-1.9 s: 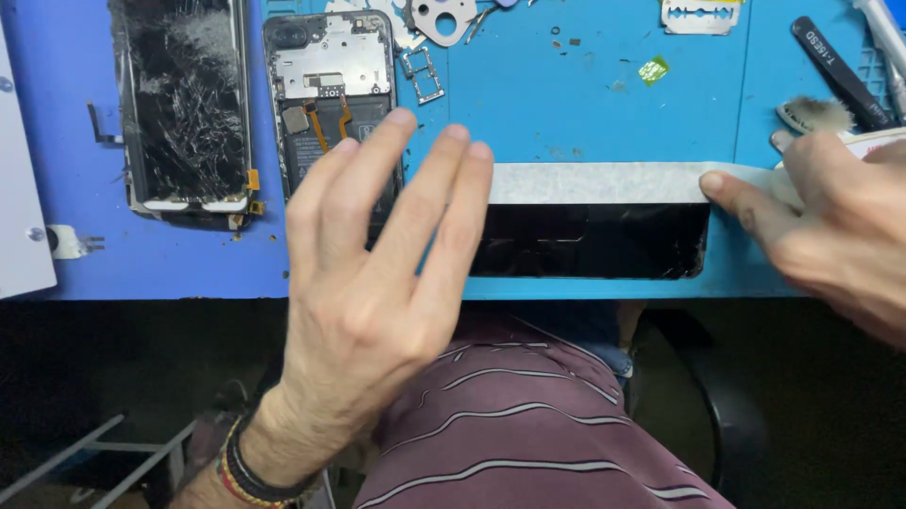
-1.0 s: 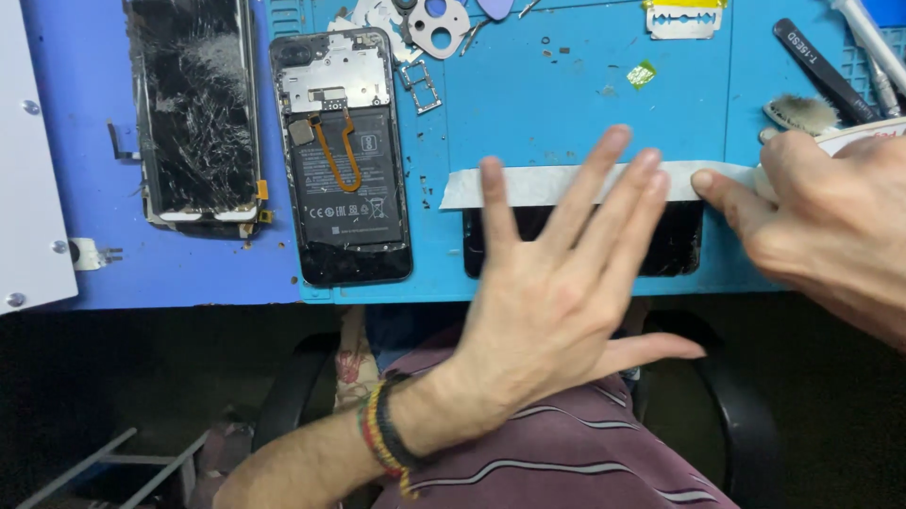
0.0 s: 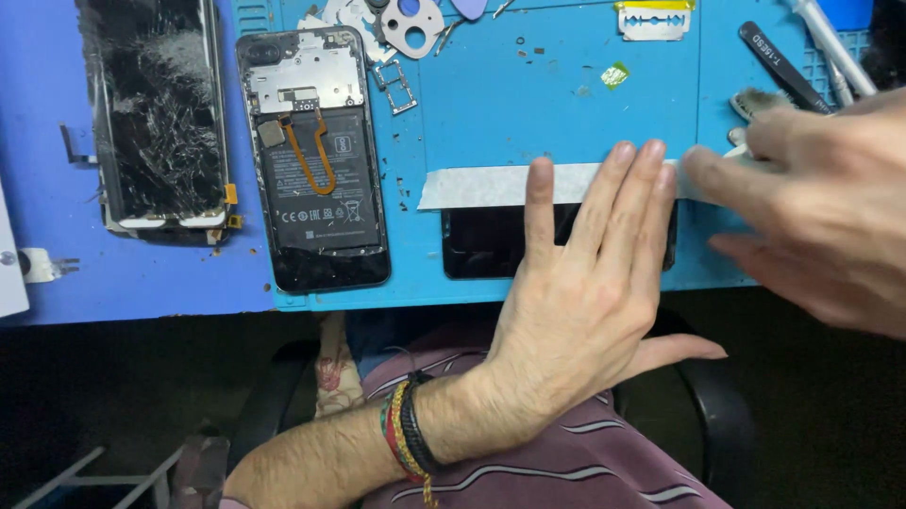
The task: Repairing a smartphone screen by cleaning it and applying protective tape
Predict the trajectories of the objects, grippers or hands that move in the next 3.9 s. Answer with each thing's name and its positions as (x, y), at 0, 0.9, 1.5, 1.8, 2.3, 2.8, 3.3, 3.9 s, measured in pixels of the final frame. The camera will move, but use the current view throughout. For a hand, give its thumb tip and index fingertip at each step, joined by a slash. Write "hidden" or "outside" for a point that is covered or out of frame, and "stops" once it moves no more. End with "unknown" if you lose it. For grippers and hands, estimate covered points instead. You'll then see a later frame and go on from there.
roll of masking tape: (835, 156) hidden hidden (876, 132) (843, 156) outside (832, 282) (777, 361)
left hand: (723, 355)/(669, 165) (748, 299)/(676, 158) (668, 164)/(692, 163) (649, 168)/(679, 174) (679, 168)/(688, 182) (675, 138)/(754, 35) (719, 325)/(713, 305) (619, 350)/(602, 368)
right hand: (730, 238)/(704, 155) (734, 153)/(769, 179) (744, 156)/(779, 182) (761, 170)/(764, 191) (747, 185)/(750, 238) (872, 282)/(850, 239) (752, 305)/(738, 257) (679, 426)/(672, 310)

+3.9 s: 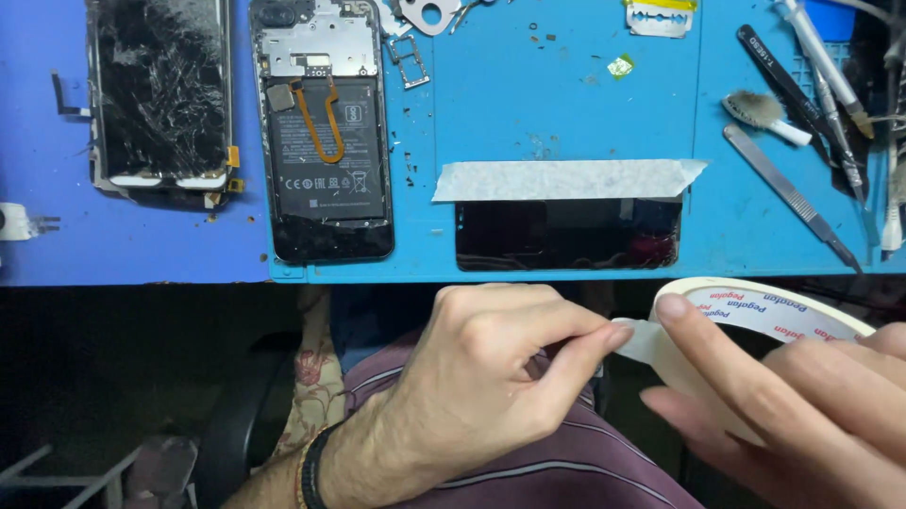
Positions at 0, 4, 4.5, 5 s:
roll of masking tape: (762, 346) hidden (780, 229) (785, 226)
left hand: (621, 327)/(603, 345) (385, 236)/(408, 265) (380, 239)/(407, 269) (388, 249)/(409, 276)

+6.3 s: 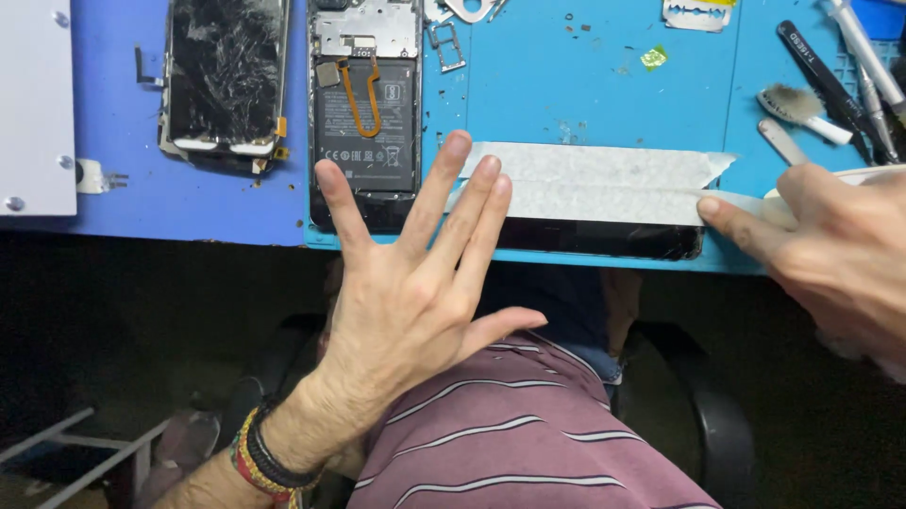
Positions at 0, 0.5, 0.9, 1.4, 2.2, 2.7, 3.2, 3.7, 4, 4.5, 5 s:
roll of masking tape: (835, 195) (847, 187) (852, 184) (812, 223) outside outside outside outside outside outside outside
left hand: (552, 320)/(503, 177) (663, 342)/(661, 187) (658, 341)/(626, 167) (695, 340)/(720, 171) (657, 339)/(741, 180) (782, 308)/(732, 168) (762, 177)/(748, 174) (753, 176)/(746, 178) (725, 181)/(747, 180) (728, 179)/(748, 187) (734, 160)/(795, 108)
right hand: (796, 261)/(707, 186) (768, 252)/(700, 189) (749, 252)/(695, 186) (762, 257)/(752, 171) (807, 222)/(835, 224) (784, 194)/(827, 198) (787, 191)/(827, 188) (794, 218)/(819, 225) (857, 215)/(807, 217) (821, 307)/(821, 310) (864, 270)/(823, 221)

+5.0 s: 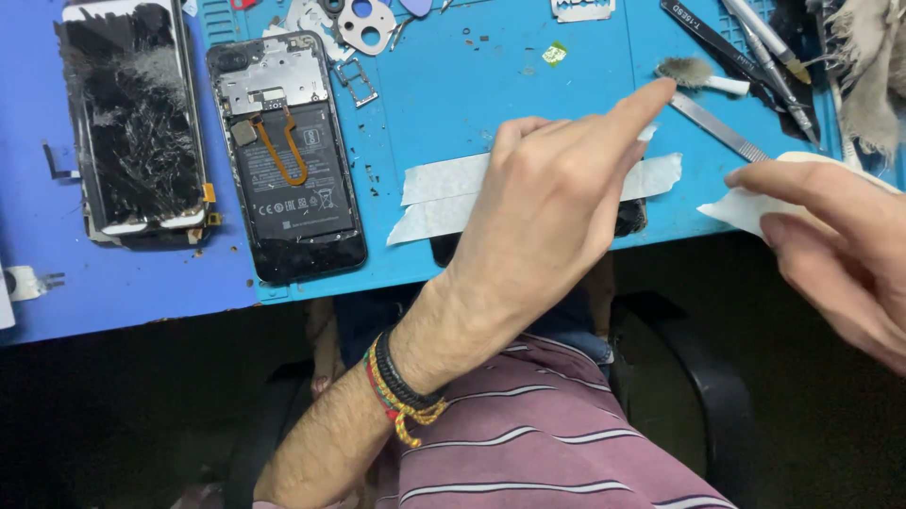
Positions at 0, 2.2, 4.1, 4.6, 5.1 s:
roll of masking tape: (828, 195) hidden hidden hidden (741, 206)
left hand: (629, 152)/(664, 98) (411, 250)/(388, 296) (374, 279)/(389, 301) (373, 284)/(391, 303) (356, 280)/(383, 314)

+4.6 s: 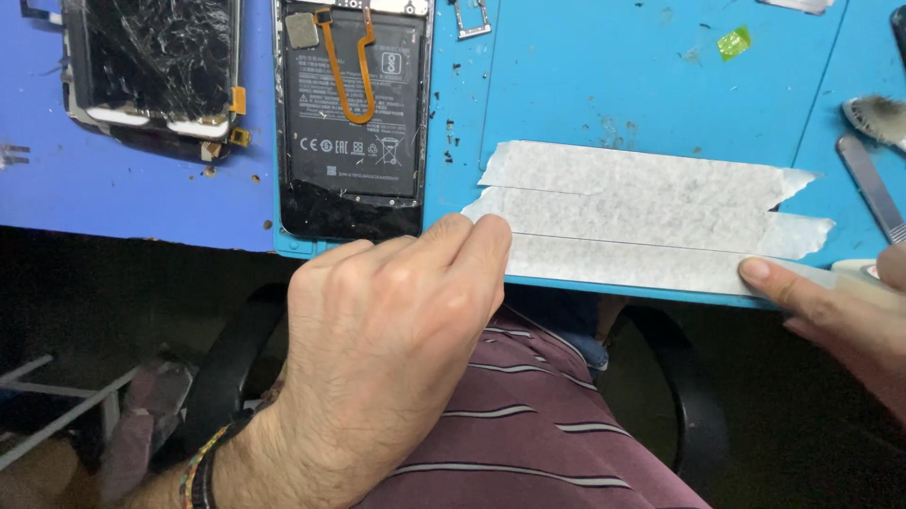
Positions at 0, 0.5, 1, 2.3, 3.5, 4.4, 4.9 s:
roll of masking tape: hidden (862, 277) (854, 277) (801, 282) hidden outside outside
left hand: (433, 263)/(458, 298) (418, 256)/(444, 309) (559, 356)/(530, 256) (698, 362)/(747, 292) (745, 345)/(796, 270) (839, 279)/(843, 271) (806, 271)/(825, 267)

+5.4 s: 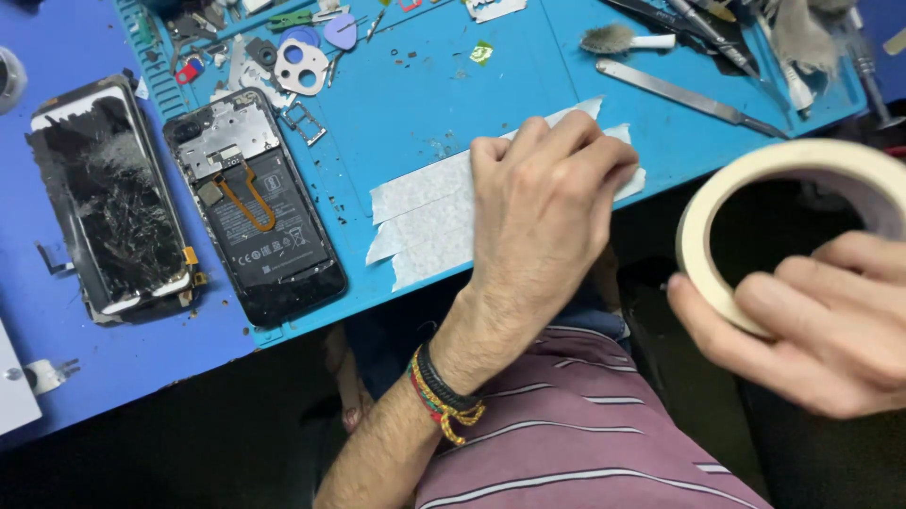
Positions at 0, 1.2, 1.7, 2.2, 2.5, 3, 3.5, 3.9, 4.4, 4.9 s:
black phone screen panel: (456, 212) (456, 212) (456, 212) (524, 176) (491, 170) (498, 152) (480, 303) (486, 249) (476, 244) (487, 250)
roll of masking tape: (800, 240) (791, 371) hidden hidden hidden hidden hidden hidden hidden hidden
beige rag bundled with white tissue and black packet: (807, 31) (807, 31) (807, 31) (807, 31) (807, 31) (807, 31) (807, 31) (807, 31) outside outside
left hand: (629, 164)/(622, 169) (665, 377)/(649, 345) (572, 367)/(578, 354) (580, 230)/(543, 115) (582, 230)/(517, 123) (618, 133)/(555, 114) (461, 266)/(527, 241) (441, 182)/(495, 157) (444, 180)/(507, 183) (452, 190)/(506, 188)
right hand: (702, 287)/(667, 275) (853, 353)/(852, 319) unknown

